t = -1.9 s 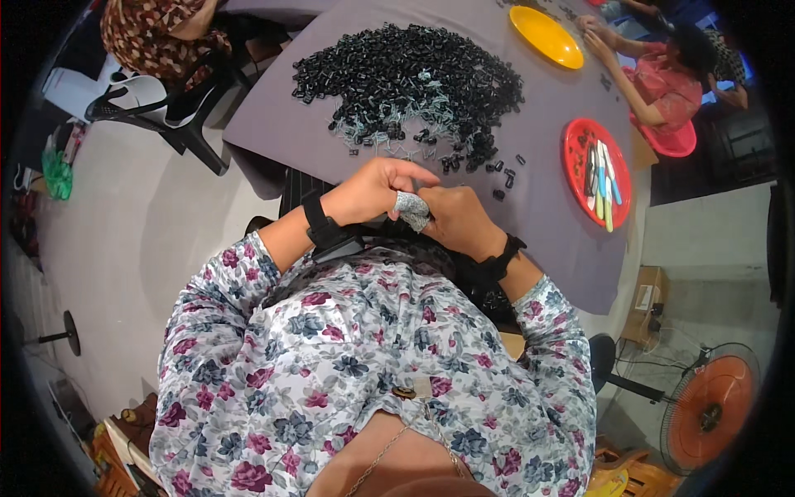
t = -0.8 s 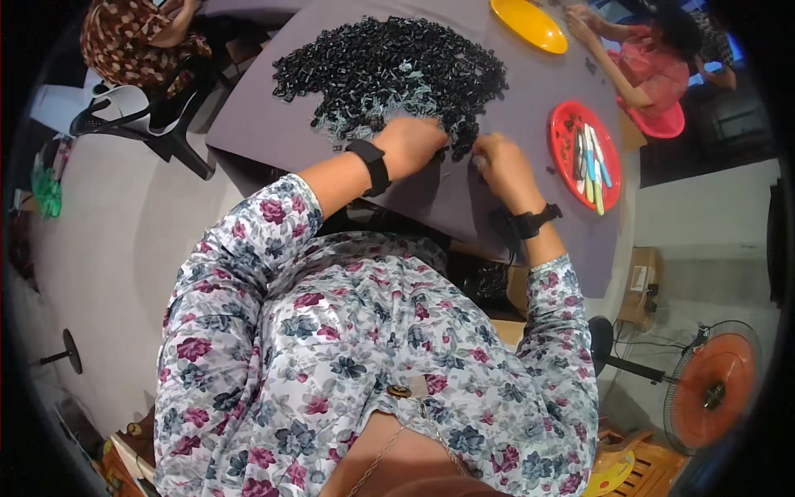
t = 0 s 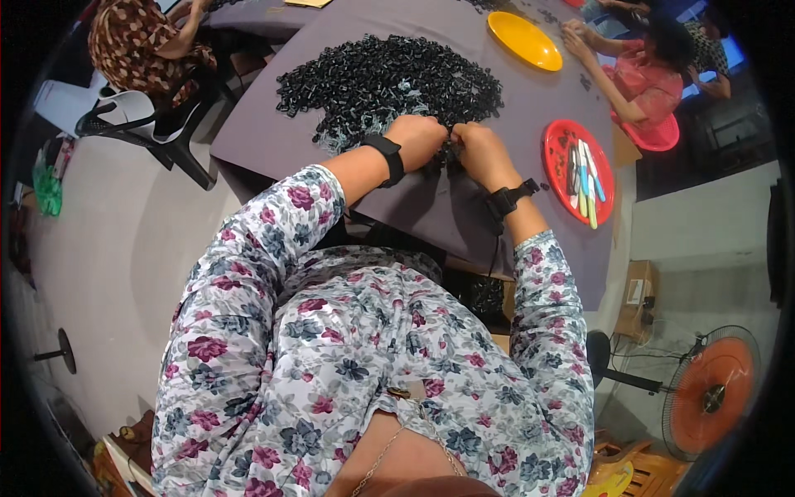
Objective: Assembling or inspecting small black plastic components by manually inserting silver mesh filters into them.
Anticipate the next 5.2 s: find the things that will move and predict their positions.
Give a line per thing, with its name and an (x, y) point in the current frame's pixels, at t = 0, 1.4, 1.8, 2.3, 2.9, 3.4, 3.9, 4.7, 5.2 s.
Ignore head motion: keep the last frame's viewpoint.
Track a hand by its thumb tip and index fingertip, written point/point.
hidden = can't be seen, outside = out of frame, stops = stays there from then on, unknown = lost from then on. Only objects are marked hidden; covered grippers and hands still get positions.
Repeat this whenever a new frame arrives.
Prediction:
left hand: (426, 147)/(431, 140) (415, 155)/(416, 147) (370, 168)/(387, 161) (375, 182)/(383, 178) (380, 171)/(389, 167) (380, 167)/(389, 164) (379, 165)/(386, 162) (388, 149)/(399, 140) (376, 148)/(392, 142)
right hand: (463, 142)/(458, 140) (437, 150)/(427, 138) (460, 148)/(454, 141) (431, 150)/(424, 143) (442, 154)/(442, 144) (447, 161)/(437, 147) (449, 155)/(437, 143) (454, 160)/(455, 152) (473, 198)/(471, 190)

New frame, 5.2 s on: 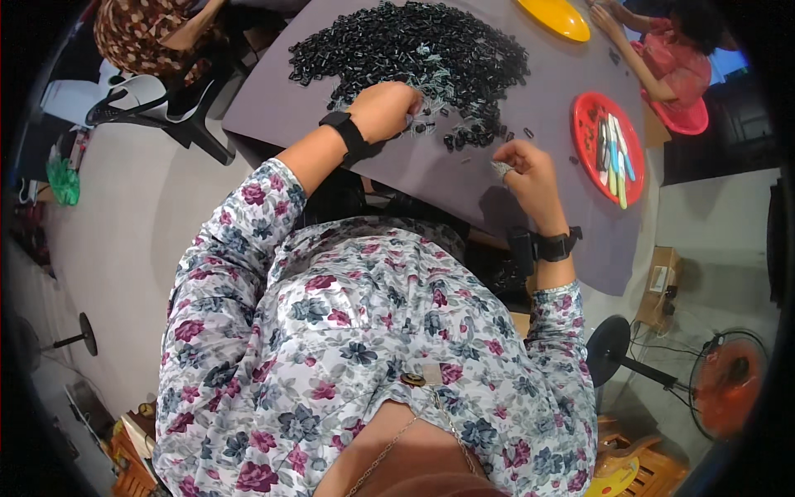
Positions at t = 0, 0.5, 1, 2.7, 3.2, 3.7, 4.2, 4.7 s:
black plastic roller with metal pin: hidden hidden hidden (442, 139) (436, 161) (439, 152) stops
small black plastic frame: hidden hidden hidden (448, 137) (441, 153) (520, 116) (575, 159) hidden
left hand: (395, 115)/(413, 108) (407, 107)/(425, 98) (412, 118)/(429, 113) (431, 131)/(437, 131) (430, 158)/(434, 159) (428, 151)/(434, 151) stops
right hand: (498, 168)/(496, 159) (488, 176)/(482, 165) (483, 174)/(480, 163) (455, 147)/(451, 122) (449, 163)/(441, 135) (516, 129)/(516, 118) (584, 162)/(582, 156) (574, 161)/(575, 165)

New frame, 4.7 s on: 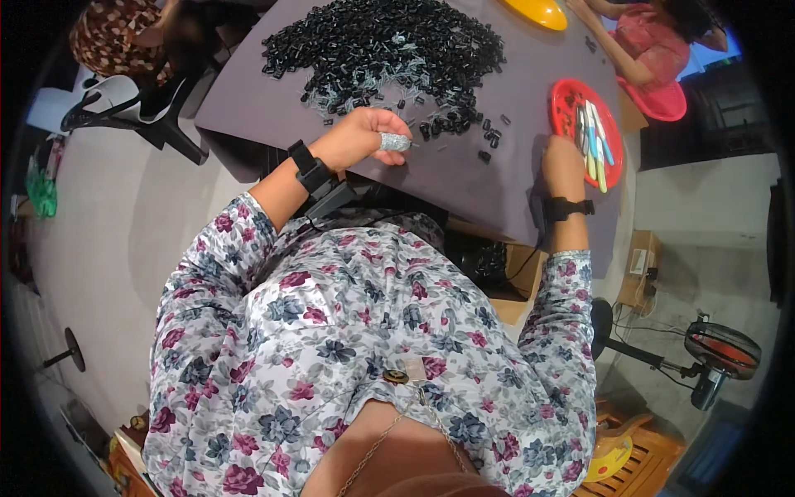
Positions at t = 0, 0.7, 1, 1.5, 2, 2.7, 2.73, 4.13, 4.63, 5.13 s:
black plastic roller with metal pin: (412, 143) (412, 144) (409, 144) (411, 143) (411, 143) (407, 136) (407, 136) (418, 125) (417, 144) (415, 157)
small black plastic frame: hidden hidden hidden hidden hidden (495, 142) (495, 143) (425, 126) (420, 147) (418, 161)
left hand: (400, 140)/(408, 139) (394, 139)/(405, 137) (393, 139)/(403, 137) (392, 137)/(404, 137) (396, 135)/(405, 137) (395, 131)/(402, 131) (395, 132)/(402, 130) (407, 124)/(415, 120) (408, 139)/(423, 124) (401, 153)/(418, 137)
right hand: (551, 147)/(552, 150) (514, 144)/(509, 123) (509, 150)/(506, 133) (529, 134)/(525, 119) (526, 144)/(523, 130) (504, 152)/(500, 144) (504, 153)/(500, 146) (436, 132)/(425, 119) (423, 151)/(412, 135) (420, 171)/(414, 149)

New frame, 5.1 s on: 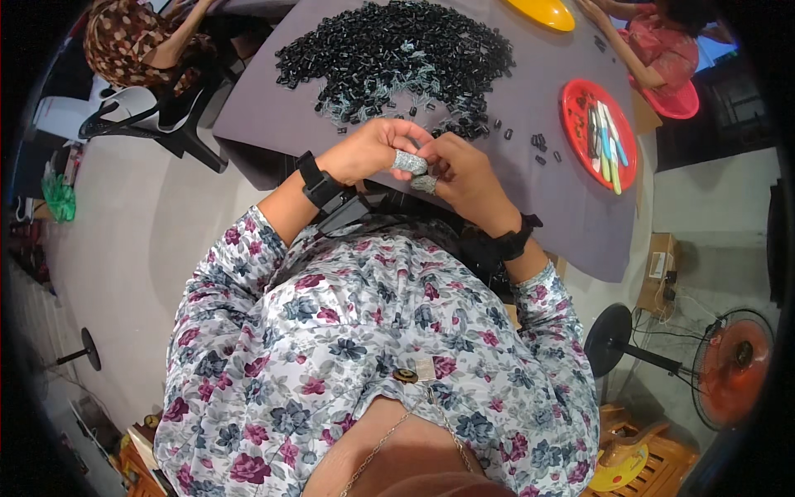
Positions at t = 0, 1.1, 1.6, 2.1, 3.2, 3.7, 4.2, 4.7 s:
left hand: (414, 161)/(430, 145) (400, 119)/(413, 102) (394, 111)/(411, 103) (420, 124)/(443, 114) (426, 137)/(441, 132) (444, 143)/(458, 137) (428, 141)/(443, 137) (456, 148)/(488, 136)
right hand: (432, 179)/(425, 157) (474, 157)/(475, 143) (493, 141)/(485, 119) (513, 147)/(502, 130) (496, 143)/(487, 126) (527, 156)/(520, 142) (497, 156)/(483, 143) (520, 150)/(513, 138)

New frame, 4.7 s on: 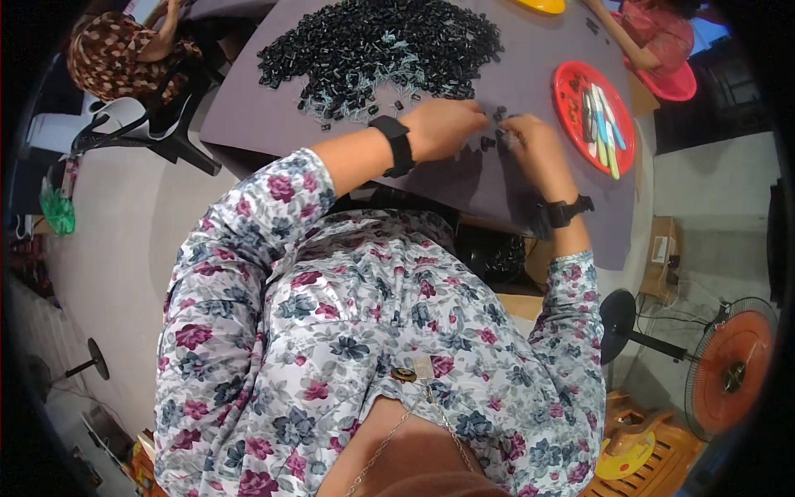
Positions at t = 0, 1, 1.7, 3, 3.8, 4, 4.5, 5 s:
black plastic roller with metal pin: hidden hidden hidden (392, 109) (436, 125) (431, 130) (424, 137) (416, 155)
left hand: (451, 138)/(482, 124) (454, 162)/(469, 155) (387, 110)/(405, 101) (381, 107)/(388, 105) (418, 123)/(439, 116) (409, 133)/(427, 129) (401, 145)/(421, 136) (404, 156)/(416, 156)
right hand: (515, 137)/(507, 125) (472, 131)/(467, 115) (501, 138)/(495, 127) (473, 136)/(468, 123) (478, 154)/(472, 143) (458, 147)/(450, 129) (439, 146)/(431, 124) (428, 157)/(419, 135)

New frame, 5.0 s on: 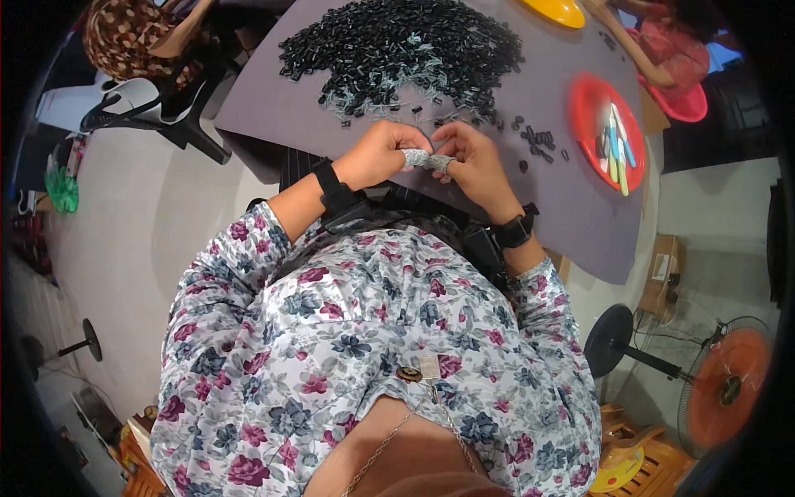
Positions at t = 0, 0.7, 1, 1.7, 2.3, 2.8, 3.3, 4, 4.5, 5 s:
black plastic roller with metal pin: (429, 158) (428, 140) (426, 140) (427, 140) (428, 140) (427, 144) (426, 155) (422, 169) hidden hidden
small black plastic frame: hidden hidden hidden (513, 139) (438, 137) (430, 141) (428, 158) (424, 171) hidden hidden
left hand: (416, 158)/(428, 159) (412, 139)/(424, 137) (413, 138)/(424, 138) (415, 139)/(425, 137) (411, 140)/(425, 136) (414, 142)/(427, 135) (415, 151)/(432, 131) (411, 161)/(433, 141) (421, 153)/(433, 141) (420, 153)/(432, 142)
right hand: (440, 161)/(432, 138) (509, 120)/(500, 103) (510, 126)/(499, 111) (521, 143)/(519, 132) (449, 146)/(442, 136) (443, 149)/(432, 136) (434, 169)/(422, 147) (421, 175)/(426, 165) (506, 151)/(516, 144) (533, 137)/(533, 124)

